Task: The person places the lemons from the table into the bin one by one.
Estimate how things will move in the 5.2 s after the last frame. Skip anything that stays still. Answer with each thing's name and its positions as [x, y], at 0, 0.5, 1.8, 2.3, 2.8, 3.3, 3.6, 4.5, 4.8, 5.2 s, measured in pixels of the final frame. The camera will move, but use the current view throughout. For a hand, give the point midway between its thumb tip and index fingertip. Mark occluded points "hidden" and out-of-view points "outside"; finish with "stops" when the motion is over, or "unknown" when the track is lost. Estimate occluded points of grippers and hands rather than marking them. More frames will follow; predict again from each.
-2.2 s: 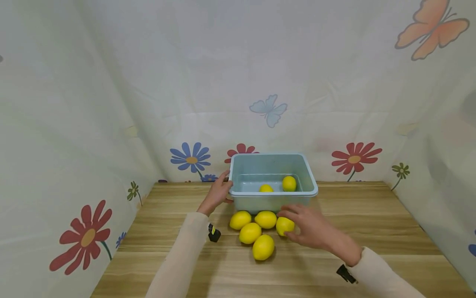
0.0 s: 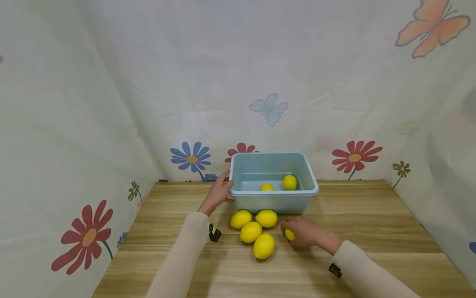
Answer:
yellow lemon: [292, 233] [291, 230] [290, 194] [288, 178] [284, 162] [281, 156] [280, 155] [278, 151] [276, 151] [274, 156]
right hand: [282, 235] [279, 232] [275, 196] [272, 181] [270, 164] [268, 159] [267, 157] [266, 155] [265, 156] [263, 159]

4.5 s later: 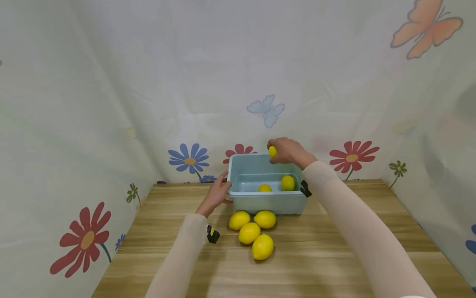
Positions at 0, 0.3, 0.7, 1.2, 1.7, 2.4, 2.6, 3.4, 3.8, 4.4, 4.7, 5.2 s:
yellow lemon: [275, 151] [274, 152] [272, 157] [273, 164] [275, 189] stops
right hand: [264, 156] [262, 157] [261, 160] [263, 164] [263, 163] [267, 161] [271, 161] [286, 165] [296, 163] [305, 166] [305, 168] [303, 172]

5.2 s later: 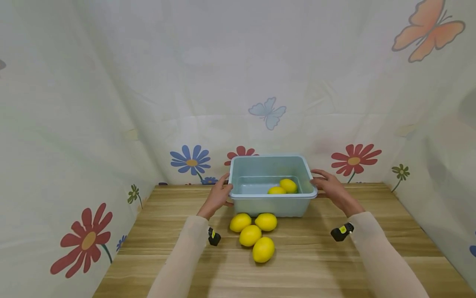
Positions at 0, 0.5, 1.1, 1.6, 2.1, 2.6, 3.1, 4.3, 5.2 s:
yellow lemon: [263, 250] [263, 250] [263, 250] [263, 250] [263, 250] [263, 250] [263, 250] [267, 255] [268, 266]
left hand: [227, 177] [227, 177] [226, 178] [232, 184] [247, 201] [262, 219] [269, 235] [270, 254] [270, 267]

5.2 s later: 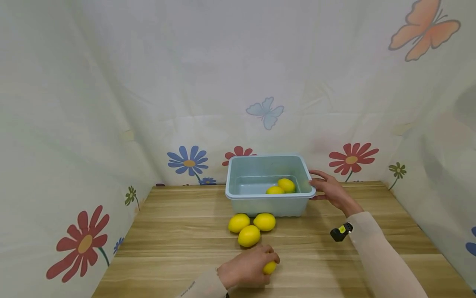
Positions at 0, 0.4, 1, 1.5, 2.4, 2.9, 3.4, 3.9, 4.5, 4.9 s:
yellow lemon: [267, 266] [267, 262] [263, 241] [256, 214] [248, 172] [247, 164] [246, 162] [247, 165] [257, 185] [257, 185]
left hand: [269, 267] [268, 263] [265, 243] [258, 214] [250, 172] [249, 164] [248, 162] [250, 163] stops

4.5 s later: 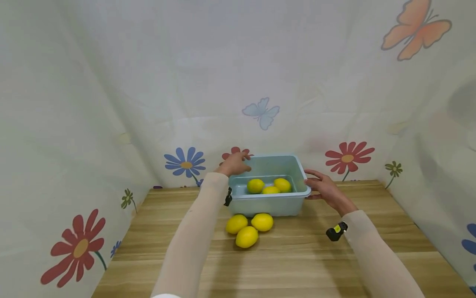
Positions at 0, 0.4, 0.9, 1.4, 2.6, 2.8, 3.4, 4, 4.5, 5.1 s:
left hand: [247, 163] [248, 165] [244, 168] [245, 176] [250, 211] [253, 220] [253, 229] [251, 234] [251, 235] [250, 238]

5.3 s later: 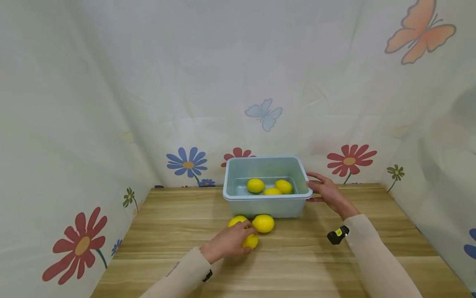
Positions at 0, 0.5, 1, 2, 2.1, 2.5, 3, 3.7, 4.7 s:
yellow lemon: [248, 241] [251, 246] [250, 248] [246, 224] [246, 220] [246, 207] [248, 191] [246, 172] [244, 165]
left hand: [250, 239] [252, 244] [250, 247] [248, 223] [247, 220] [247, 209] [248, 192] [246, 173] [246, 163]

